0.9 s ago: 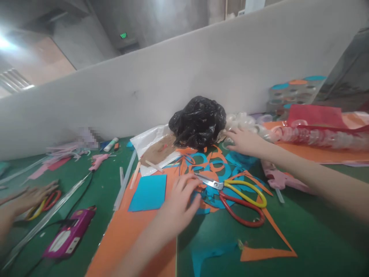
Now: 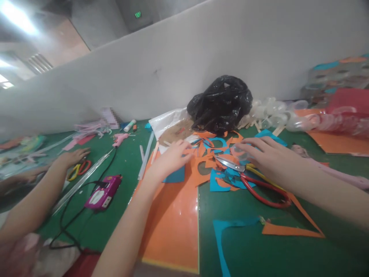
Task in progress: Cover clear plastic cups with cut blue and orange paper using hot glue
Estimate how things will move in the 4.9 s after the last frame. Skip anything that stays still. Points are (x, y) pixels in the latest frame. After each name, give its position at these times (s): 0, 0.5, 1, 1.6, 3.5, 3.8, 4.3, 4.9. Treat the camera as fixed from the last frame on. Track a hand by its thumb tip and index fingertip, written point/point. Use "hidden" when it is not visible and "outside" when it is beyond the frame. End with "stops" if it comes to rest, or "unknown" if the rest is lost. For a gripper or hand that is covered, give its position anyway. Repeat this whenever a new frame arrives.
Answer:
blue paper square: (175, 172) (172, 170) (171, 167) (172, 164) (235, 163) (241, 172) (245, 178) (247, 181)
left hand: (192, 153)/(191, 153) (182, 170)/(181, 156) (180, 168)/(180, 155) (180, 164)/(180, 155) (228, 158)/(223, 149) (230, 159)/(235, 159) (240, 171)/(236, 168) (237, 168)/(234, 174)
right hand: (255, 158)/(236, 150) (252, 167)/(232, 158) (271, 132)/(277, 125) (303, 127)/(312, 123) (243, 170)/(236, 170) (242, 163)/(241, 164) (242, 164)/(236, 161) (240, 164)/(245, 172)

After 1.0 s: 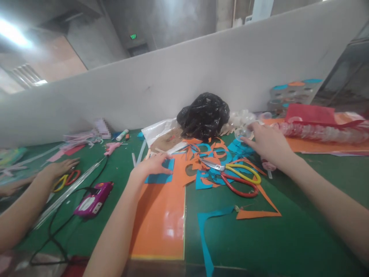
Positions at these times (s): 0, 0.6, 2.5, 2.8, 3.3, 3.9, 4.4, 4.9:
blue paper square: (162, 169) (163, 167) (209, 158) (213, 165) (216, 170) (219, 173) stops
left hand: (171, 171)/(171, 160) (170, 168)/(171, 160) (209, 158)/(206, 152) (210, 158)/(215, 159) (218, 168)/(216, 167) (216, 166)/(215, 172) stops
right hand: (243, 137)/(248, 131) (268, 133)/(276, 129) (219, 167)/(215, 167) (219, 161)/(219, 162) (219, 162)/(215, 160) (218, 162)/(223, 169) stops

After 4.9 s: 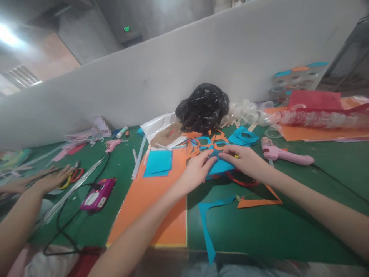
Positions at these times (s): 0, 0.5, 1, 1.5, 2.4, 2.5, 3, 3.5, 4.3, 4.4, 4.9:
blue paper square: (219, 165) (220, 165) (220, 165) (220, 165) (220, 158) (218, 155) (221, 150) (222, 152) (215, 152) (216, 151) (218, 149)
left hand: (216, 158)/(215, 164) (218, 158)/(217, 163) (217, 158)/(217, 163) (216, 158)/(214, 166) (213, 153)/(206, 162) (210, 150)/(205, 159) (213, 149)/(210, 159) (213, 151)/(208, 161) (205, 148)/(200, 158) (206, 149)/(201, 158) (213, 153)/(209, 155)
right hand: (219, 154)/(224, 162) (219, 154)/(227, 163) (220, 155)/(225, 163) (220, 155)/(225, 163) (230, 137)/(230, 147) (234, 132)/(232, 143) (202, 170)/(215, 181) (208, 163)/(222, 175) (221, 147)/(235, 158) (218, 151)/(234, 165) (218, 149)/(236, 165)

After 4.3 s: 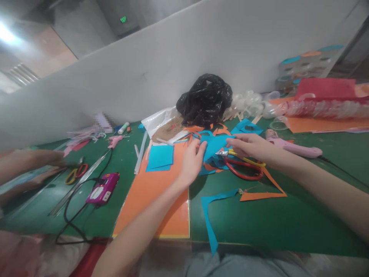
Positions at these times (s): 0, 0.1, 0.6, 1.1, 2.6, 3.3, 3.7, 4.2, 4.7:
blue paper square: (216, 145) (218, 145) (220, 142) (228, 135) (227, 135) (220, 149) (223, 146) stops
left hand: (206, 142)/(201, 152) (208, 142)/(202, 152) (214, 146)/(210, 149) (222, 149)/(216, 144) (220, 148)/(211, 144) (214, 143)/(212, 146) (215, 145)/(214, 150) (213, 145)/(214, 142) (210, 145)/(215, 143)
right hand: (222, 140)/(237, 151) (219, 145)/(236, 158) (220, 142)/(239, 158) (228, 135)/(244, 150) (243, 122)/(248, 135) (223, 149)/(233, 156) (224, 143)/(235, 150) (225, 145)/(225, 142) (227, 140)/(224, 142)

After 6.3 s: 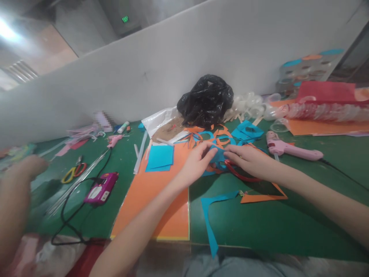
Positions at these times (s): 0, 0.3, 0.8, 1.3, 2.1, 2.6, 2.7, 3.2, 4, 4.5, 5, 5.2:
blue paper square: (218, 154) (218, 155) (218, 156) (219, 155) (219, 154) (219, 155) (219, 155) (217, 156) (216, 155) (218, 159) (224, 161) (230, 165)
left hand: (218, 148)/(217, 151) (219, 148)/(218, 152) (218, 147)/(218, 152) (218, 148)/(217, 153) (217, 147)/(218, 152) (217, 147)/(219, 151) (218, 147)/(219, 151) (214, 146)/(215, 152) (213, 146)/(213, 149) (218, 148)/(218, 154) (222, 151)/(221, 156) (225, 156)/(224, 162)
right hand: (223, 153)/(224, 161) (222, 154)/(223, 160) (222, 154)/(231, 164) (221, 155)/(232, 164) (223, 155)/(237, 165) (224, 157)/(235, 165) (224, 157)/(236, 165) (224, 158)/(235, 167) (223, 156)/(234, 166) (221, 159)/(222, 166) (222, 154)/(222, 159) (222, 152)/(223, 157)

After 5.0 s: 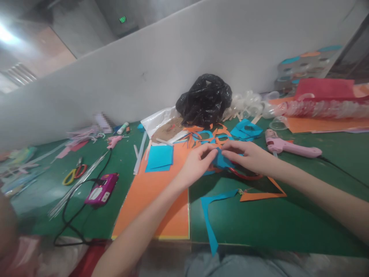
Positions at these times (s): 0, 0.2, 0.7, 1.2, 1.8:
blue paper square: (223, 160) (228, 164) (229, 155) (225, 155) (211, 141)
left hand: (220, 150)/(220, 155) (224, 155)/(223, 162) (222, 152)/(224, 158) (218, 146)/(211, 157) (215, 146)/(213, 147)
right hand: (221, 154)/(221, 158) (220, 151)/(222, 156) (227, 142)/(230, 149) (227, 142)/(232, 148) (229, 147)/(234, 152)

